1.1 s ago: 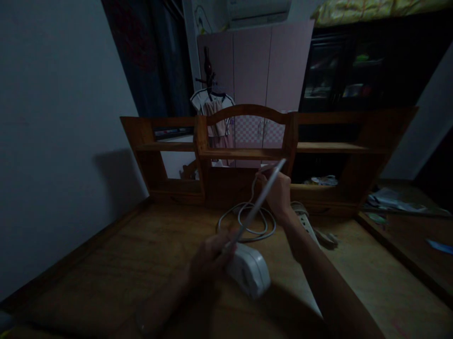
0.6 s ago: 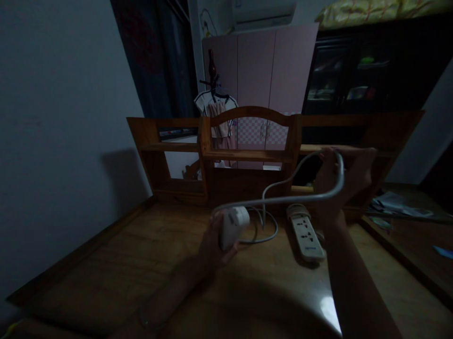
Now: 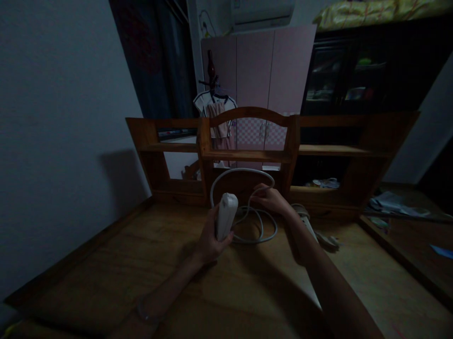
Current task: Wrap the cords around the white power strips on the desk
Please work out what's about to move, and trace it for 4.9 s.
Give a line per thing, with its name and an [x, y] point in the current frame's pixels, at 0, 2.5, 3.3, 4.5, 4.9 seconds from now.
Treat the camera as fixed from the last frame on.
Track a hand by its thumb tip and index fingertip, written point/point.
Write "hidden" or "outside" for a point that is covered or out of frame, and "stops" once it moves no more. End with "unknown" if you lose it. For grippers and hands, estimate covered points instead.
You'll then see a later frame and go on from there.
white power strip with blue sockets and cord: [226, 218] hidden outside [239, 314] [238, 306]

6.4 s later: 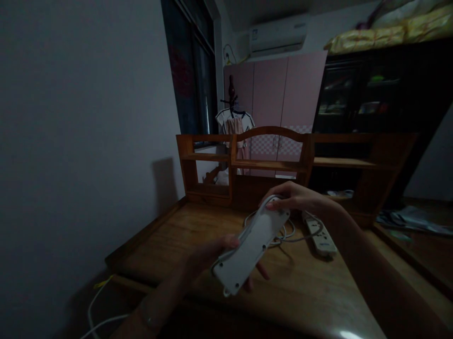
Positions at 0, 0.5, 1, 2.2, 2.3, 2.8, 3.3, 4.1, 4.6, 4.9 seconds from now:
white power strip with blue sockets and cord: [251, 245] [235, 214] [257, 204] [251, 220] [250, 219] [249, 225] [251, 227] [238, 213] [241, 202] [250, 203]
left hand: [240, 241]/[263, 256] [232, 208]/[240, 210] [251, 203]/[261, 216] unknown
right hand: [270, 207]/[263, 205] [266, 183]/[265, 181] [283, 186]/[281, 186] [262, 190]/[261, 192] [261, 188]/[259, 190] [259, 191]/[258, 193] [261, 192]/[260, 195] [257, 198]/[256, 202] [259, 202]/[261, 205] [270, 192]/[272, 196]

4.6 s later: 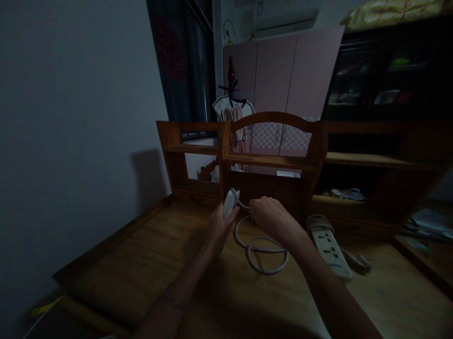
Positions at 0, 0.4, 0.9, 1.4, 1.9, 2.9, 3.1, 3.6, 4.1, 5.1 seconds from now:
white power strip with blue sockets and cord: [229, 207] [240, 211] [252, 226] [254, 249] [251, 267] [243, 252] [245, 249] [244, 245] [244, 246] [235, 226]
left hand: [238, 209]/[233, 205] [246, 217]/[239, 204] [257, 235]/[253, 216] [264, 242]/[262, 234] [252, 243]/[275, 262] [244, 220]/[263, 239] [251, 224]/[263, 236] [248, 219]/[261, 233] [248, 218]/[263, 230] [234, 209]/[237, 207]
right hand: [252, 209]/[254, 213] [266, 199]/[269, 203] [249, 204]/[244, 200] [264, 185]/[256, 180] [243, 211]/[234, 197] [263, 200]/[258, 200] [259, 200]/[252, 199] [257, 194]/[253, 193] [259, 194]/[254, 194] [242, 199]/[236, 200]

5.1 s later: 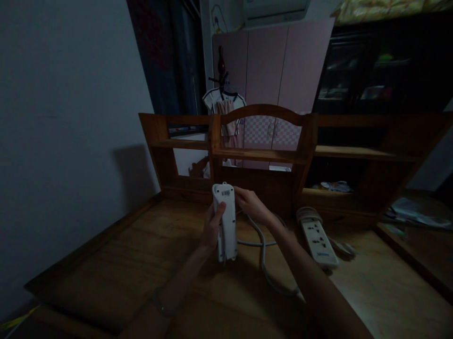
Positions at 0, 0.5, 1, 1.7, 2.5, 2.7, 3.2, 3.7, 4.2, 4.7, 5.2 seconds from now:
white power strip with blue sockets and cord: [226, 222] [222, 219] [218, 217] [216, 202] [248, 235] [256, 235] [232, 213] [229, 227] [211, 221] [232, 207] [245, 220]
right hand: [232, 194]/[226, 195] [233, 199]/[226, 196] [232, 195]/[236, 199] [243, 193]/[247, 194] [254, 220]/[250, 224] [255, 221]/[252, 218] [240, 201]/[235, 205] [246, 204]/[245, 206] [255, 202]/[254, 202] [249, 198]/[248, 202] [246, 200]/[245, 204]

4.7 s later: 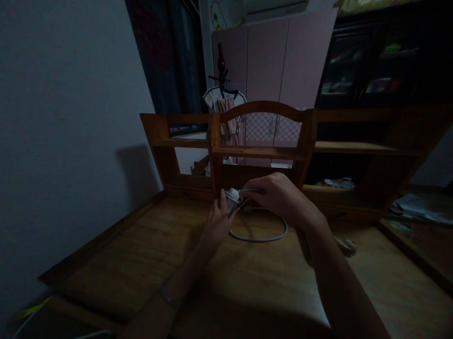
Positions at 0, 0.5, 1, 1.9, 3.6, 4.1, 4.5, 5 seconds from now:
white power strip with blue sockets and cord: [231, 203] [243, 216] [251, 228] [224, 220] [229, 228] [230, 242] [230, 242] [245, 246]
left hand: [237, 209]/[224, 191] [253, 225]/[245, 203] [248, 236]/[249, 217] [217, 198]/[230, 207] [240, 209]/[239, 210] [248, 217]/[246, 217] [248, 216]/[249, 218] [263, 243]/[263, 234]
right hand: [245, 193]/[245, 198] [243, 196]/[242, 200] [246, 197]/[248, 197] [244, 194]/[250, 195] [241, 211]/[243, 211] [234, 212]/[239, 216] [236, 210]/[240, 212] [245, 227]/[244, 216]

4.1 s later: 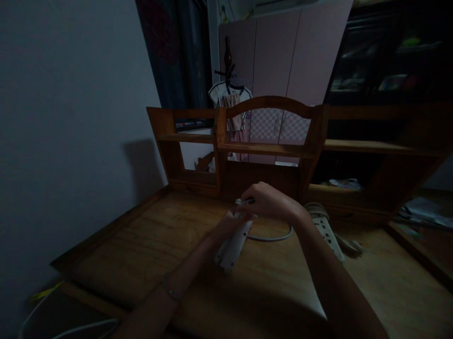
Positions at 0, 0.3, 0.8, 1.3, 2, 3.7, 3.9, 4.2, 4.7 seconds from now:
white power strip with blue sockets and cord: [234, 238] [235, 238] [251, 242] [255, 233] [229, 219] [230, 217] [230, 218] [233, 218] [235, 215]
left hand: [253, 214]/[250, 214] [253, 213]/[253, 215] [268, 241]/[268, 231] [267, 247]/[266, 223] [230, 195]/[240, 206] unknown
right hand: [240, 208]/[245, 213] [242, 206]/[246, 209] [252, 223]/[250, 213] [243, 213]/[246, 211] [241, 195]/[239, 201] [237, 195]/[240, 204] [237, 196]/[241, 204] [240, 194]/[244, 205] [242, 193]/[247, 202]

